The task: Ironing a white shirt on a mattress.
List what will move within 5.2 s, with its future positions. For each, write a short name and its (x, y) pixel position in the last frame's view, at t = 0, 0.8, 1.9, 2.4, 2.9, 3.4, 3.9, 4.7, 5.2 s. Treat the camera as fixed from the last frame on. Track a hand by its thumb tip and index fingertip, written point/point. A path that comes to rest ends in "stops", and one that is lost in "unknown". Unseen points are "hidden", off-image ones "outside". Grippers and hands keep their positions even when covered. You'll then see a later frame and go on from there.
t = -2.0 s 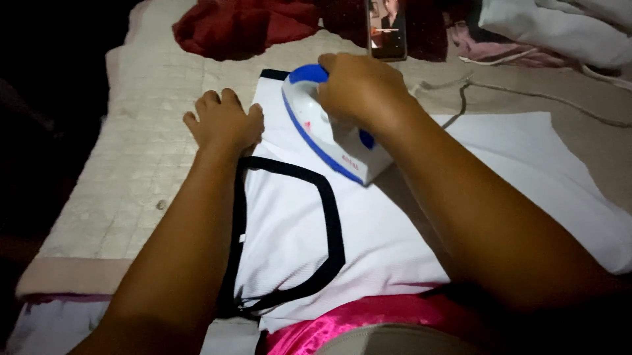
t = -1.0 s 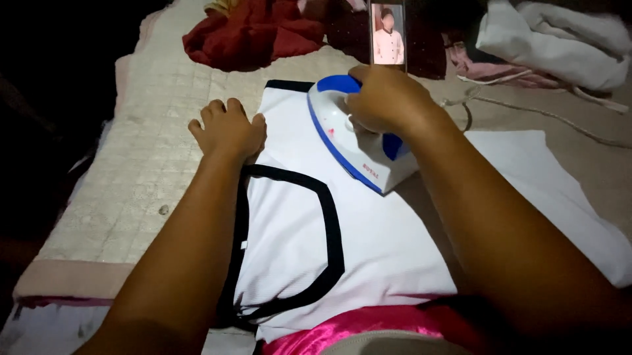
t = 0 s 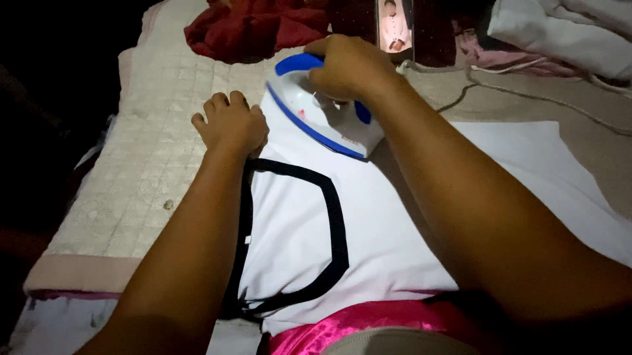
white and blue clothes iron: (325, 108) (327, 109) (337, 119) (339, 117) (336, 115) (338, 131) (310, 113) (317, 130) (308, 120)
left hand: (252, 113)/(237, 101) (249, 116)/(237, 102) (253, 130)/(237, 102) (250, 136)/(238, 105) (258, 114)/(238, 102) (251, 115)/(236, 103) (251, 111)/(235, 101) (251, 139)/(234, 102) (253, 141)/(235, 104)
right hand: (312, 81)/(307, 50) (317, 81)/(311, 50) (325, 98)/(313, 68) (329, 93)/(318, 62) (322, 88)/(315, 62) (319, 101)/(320, 73) (290, 86)/(288, 61) (296, 105)/(290, 80) (291, 90)/(285, 65)

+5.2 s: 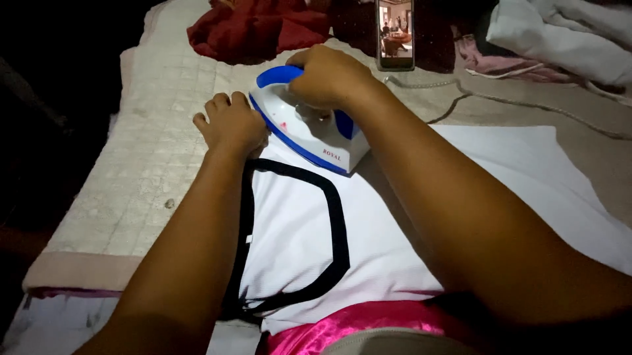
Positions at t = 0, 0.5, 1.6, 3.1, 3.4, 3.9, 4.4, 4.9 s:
white and blue clothes iron: (311, 120) (314, 115) (405, 164) (490, 174) (497, 157) (500, 150) (503, 147) (504, 146)
left hand: (255, 140)/(237, 104) (257, 114)/(237, 102) stops
right hand: (295, 91)/(289, 66) (293, 88)/(299, 62) (392, 140)/(386, 109) (491, 151)/(503, 137) (485, 143)/(498, 129) (498, 123)/(514, 117) (501, 145)/(507, 118) (506, 132)/(515, 114)

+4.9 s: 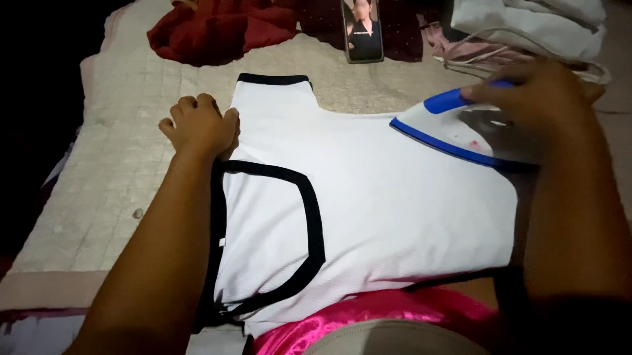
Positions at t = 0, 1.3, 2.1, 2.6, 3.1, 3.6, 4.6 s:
white and blue clothes iron: (472, 129) (477, 132) (478, 137) (471, 137) (466, 132) (465, 131) (459, 128)
right hand: (472, 116)/(481, 97) (473, 118)/(483, 102) (480, 138)/(476, 110) (462, 117)/(477, 100) (460, 126)/(470, 106) (447, 106)/(470, 102) (439, 102)/(461, 96)

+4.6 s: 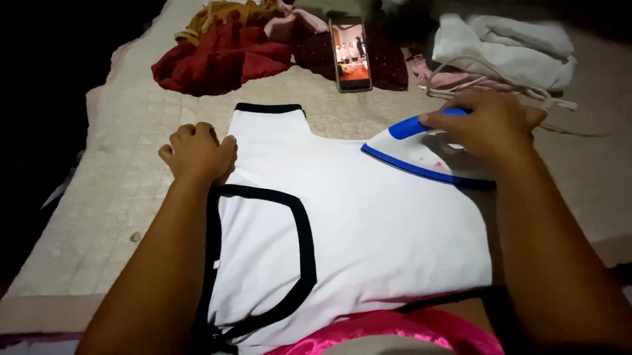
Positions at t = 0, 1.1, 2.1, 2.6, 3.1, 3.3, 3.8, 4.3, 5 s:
white and blue clothes iron: (440, 151) (435, 150) (465, 148) (384, 160) (421, 158) (468, 153) (429, 158) (408, 160) (427, 154)
right hand: (421, 128)/(441, 122) (420, 131)/(436, 123) (472, 144)/(460, 121) (370, 140)/(380, 128) (410, 135)/(416, 127) (456, 137)/(462, 125) (416, 137)/(427, 125) (397, 144)/(408, 128) (416, 134)/(428, 121)

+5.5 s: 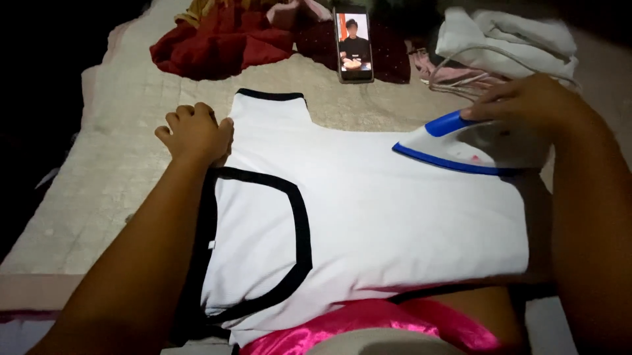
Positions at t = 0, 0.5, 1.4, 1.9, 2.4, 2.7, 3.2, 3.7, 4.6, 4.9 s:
white and blue clothes iron: (473, 144) (464, 147) (432, 156) (428, 149) (423, 148) (424, 147) (422, 145) (391, 152) (326, 128) (342, 157)
left hand: (226, 126)/(205, 116) (227, 125)/(207, 115) (227, 126)/(206, 116) (227, 127)/(207, 117) (224, 126)/(206, 117) (224, 126)/(208, 117) (218, 137)/(208, 117) (319, 186)/(306, 164) (318, 191)/(293, 157) (318, 193)/(288, 155)
right hand: (465, 123)/(480, 109) (456, 123)/(465, 116) (419, 137)/(427, 125) (415, 137)/(423, 124) (408, 130)/(421, 121) (409, 128)/(420, 120) (408, 123)/(422, 116) (393, 139)/(391, 114) (310, 100)/(312, 81) (322, 124)/(322, 108)

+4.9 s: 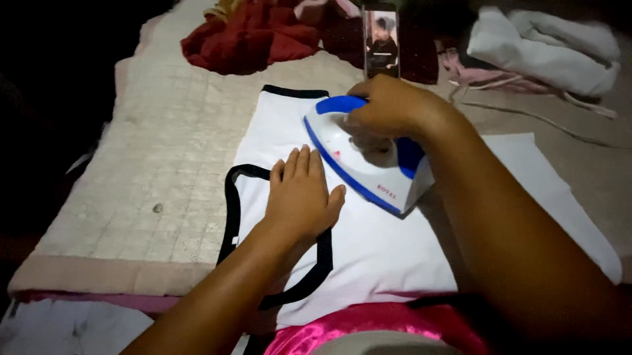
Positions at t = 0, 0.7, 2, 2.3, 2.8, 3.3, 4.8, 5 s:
white and blue clothes iron: (367, 156) (339, 146) (311, 128) (319, 138) (329, 144) (308, 121) (497, 156) (493, 158)
left hand: (340, 191)/(311, 152) (308, 180)/(283, 151) (285, 173)/(255, 149) (286, 174)/(257, 150) (285, 176)/(257, 151) (285, 174)/(260, 152) (301, 167)/(263, 142) (303, 168)/(263, 143)
right hand: (349, 122)/(349, 105) (321, 116)/(321, 100) (296, 100)/(295, 76) (304, 111)/(301, 87) (312, 115)/(310, 88) (294, 94)/(291, 70) (516, 145)/(524, 125) (509, 109)/(529, 115)

